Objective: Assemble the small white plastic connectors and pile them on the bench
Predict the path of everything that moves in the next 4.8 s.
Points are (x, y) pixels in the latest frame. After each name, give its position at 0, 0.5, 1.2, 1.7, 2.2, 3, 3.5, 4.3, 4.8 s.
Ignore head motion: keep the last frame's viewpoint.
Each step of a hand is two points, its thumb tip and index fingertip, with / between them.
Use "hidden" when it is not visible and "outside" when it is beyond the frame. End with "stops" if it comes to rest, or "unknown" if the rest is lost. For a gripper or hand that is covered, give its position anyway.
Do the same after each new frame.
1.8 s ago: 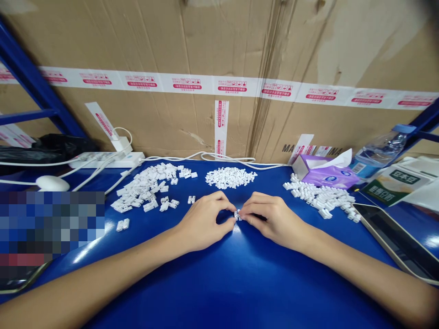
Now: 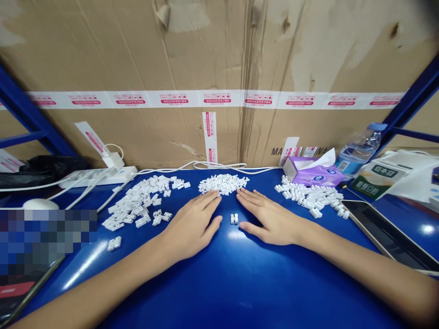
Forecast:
tiny white plastic lever: hidden hidden hidden hidden (211, 196) (231, 220) (231, 219) (231, 220) hidden
left hand: (220, 217)/(222, 199) (214, 207)/(218, 198) (211, 197)/(215, 197) (210, 193)/(211, 194) (209, 196)/(211, 199) (232, 217)/(236, 222) (231, 214)/(234, 221) (230, 215)/(233, 218) (223, 226)/(238, 225)
right hand: (238, 228)/(234, 196) (238, 229)/(234, 199) (237, 229)/(233, 199) (237, 229)/(233, 199) (237, 228)/(232, 199) (236, 222)/(233, 218) stops

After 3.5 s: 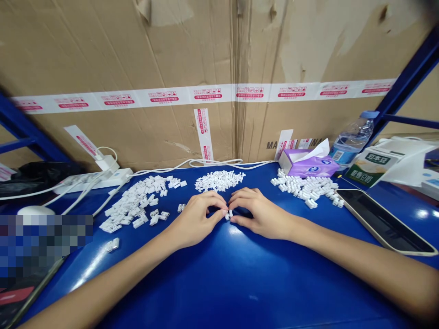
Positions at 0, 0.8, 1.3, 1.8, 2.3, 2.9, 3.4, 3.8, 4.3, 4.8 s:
white plastic connector housing: (229, 215) (229, 216) (230, 215) (229, 215) (230, 215) (230, 215) (230, 215) (230, 214) (264, 197) (284, 187)
left hand: (226, 209)/(231, 217) (226, 211)/(229, 213) (220, 221)/(234, 220) (222, 221)/(236, 215) (219, 214)/(227, 206) (224, 223)/(226, 202) stops
right hand: (231, 220)/(227, 215) (230, 220)/(228, 216) (231, 219)/(229, 215) (231, 218)/(230, 216) (231, 222)/(227, 209) (233, 226)/(233, 195) (232, 225)/(231, 194) (234, 218)/(231, 215) (269, 199)/(260, 200) (291, 189)/(280, 191)

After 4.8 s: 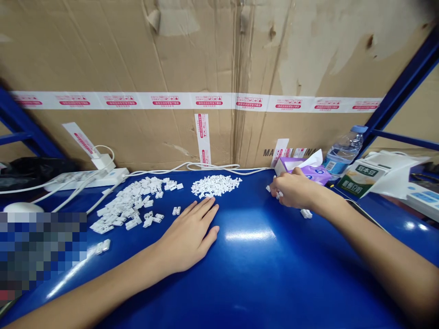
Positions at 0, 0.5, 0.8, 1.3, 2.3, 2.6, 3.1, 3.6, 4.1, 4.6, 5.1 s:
white plastic connector housing: (176, 211) (176, 211) (182, 211) (202, 216) (224, 218) (222, 218) (222, 218) (223, 220) (223, 221) stops
tiny white plastic lever: hidden hidden hidden hidden (237, 189) (239, 199) (243, 203) (225, 216) (223, 216) (222, 217) hidden
left hand: (218, 227)/(221, 207) (170, 212)/(172, 207) (177, 213)/(178, 214) (204, 218)/(206, 217) (222, 221)/(224, 219) (220, 221)/(222, 218) (220, 222)/(223, 219) (221, 223)/(224, 219) (222, 223)/(224, 221) (221, 223)/(224, 221) (221, 224)/(222, 224)
right hand: (285, 196)/(275, 197) (263, 198)/(262, 196) (253, 200)/(253, 200) (247, 196)/(240, 191) (242, 193)/(237, 192) (244, 198)/(242, 201) (246, 204)/(245, 208) (230, 216)/(226, 222) (229, 217)/(221, 220) (229, 220)/(220, 224) (227, 226)/(217, 222)

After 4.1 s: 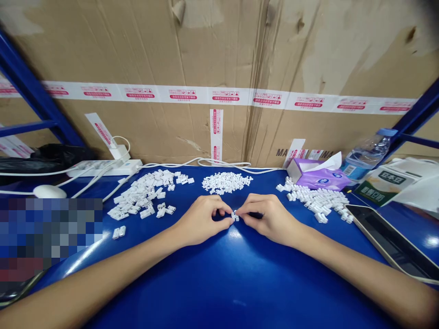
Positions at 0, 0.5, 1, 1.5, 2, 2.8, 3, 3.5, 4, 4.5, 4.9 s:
tiny white plastic lever: hidden hidden hidden hidden hidden hidden hidden hidden (206, 188) (211, 194) (223, 203)
left hand: (234, 219)/(235, 217) (233, 219)/(235, 217) (232, 220)/(233, 220) (232, 220)/(234, 217) (232, 221)/(234, 219) (232, 220)/(233, 219) (232, 220)/(233, 219) (233, 219)/(235, 213) (206, 190)/(209, 189) (210, 195)/(212, 198) (209, 195)/(217, 196)
right hand: (241, 214)/(233, 217) (242, 217)/(231, 220) (240, 223)/(229, 217) (243, 215)/(238, 216) (240, 217)/(235, 218) (240, 218)/(235, 218) (240, 218)/(235, 217) (248, 205)/(241, 198) (247, 207)/(244, 190) stops

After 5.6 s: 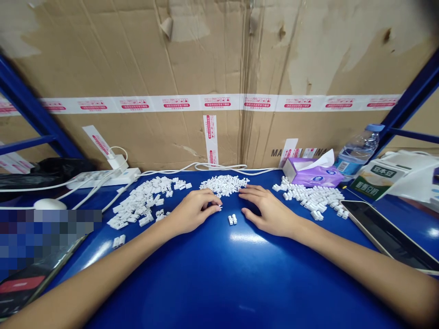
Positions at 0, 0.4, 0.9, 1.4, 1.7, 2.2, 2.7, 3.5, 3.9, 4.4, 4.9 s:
tiny white plastic lever: (220, 207) (228, 220) (228, 220) (228, 221) (228, 221) (229, 221) (227, 222) (229, 222) hidden hidden hidden
left hand: (221, 207)/(223, 208) (228, 216)/(231, 222) (228, 216)/(228, 224) (225, 214)/(227, 224) (225, 215)/(226, 224) (230, 217)/(228, 223) (227, 218)/(225, 225) (226, 217)/(229, 224) (227, 215)/(228, 215) (228, 213)/(228, 215) (225, 221)/(230, 207)
right hand: (244, 210)/(235, 198) (237, 224)/(230, 215) (235, 225)/(230, 221) stops

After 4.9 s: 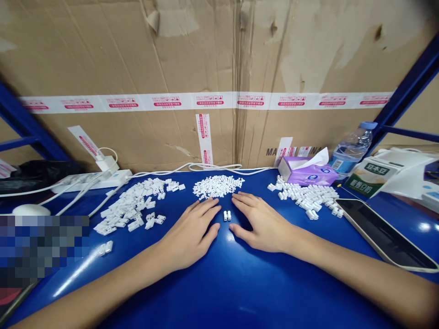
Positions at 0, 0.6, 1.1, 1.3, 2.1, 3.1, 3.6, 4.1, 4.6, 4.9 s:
white plastic connector housing: (227, 216) (227, 216) (227, 216) (227, 216) (280, 194) hidden hidden hidden hidden hidden
white plastic connector housing: (160, 219) (160, 219) (160, 219) (160, 219) (160, 219) (170, 216) (217, 222) stops
left hand: (218, 224)/(223, 209) (224, 233)/(225, 209) (224, 234)/(223, 210) (223, 234)/(223, 209) (223, 234)/(224, 209) (170, 215)/(175, 214) (219, 221)/(227, 218) (220, 222)/(224, 211) stops

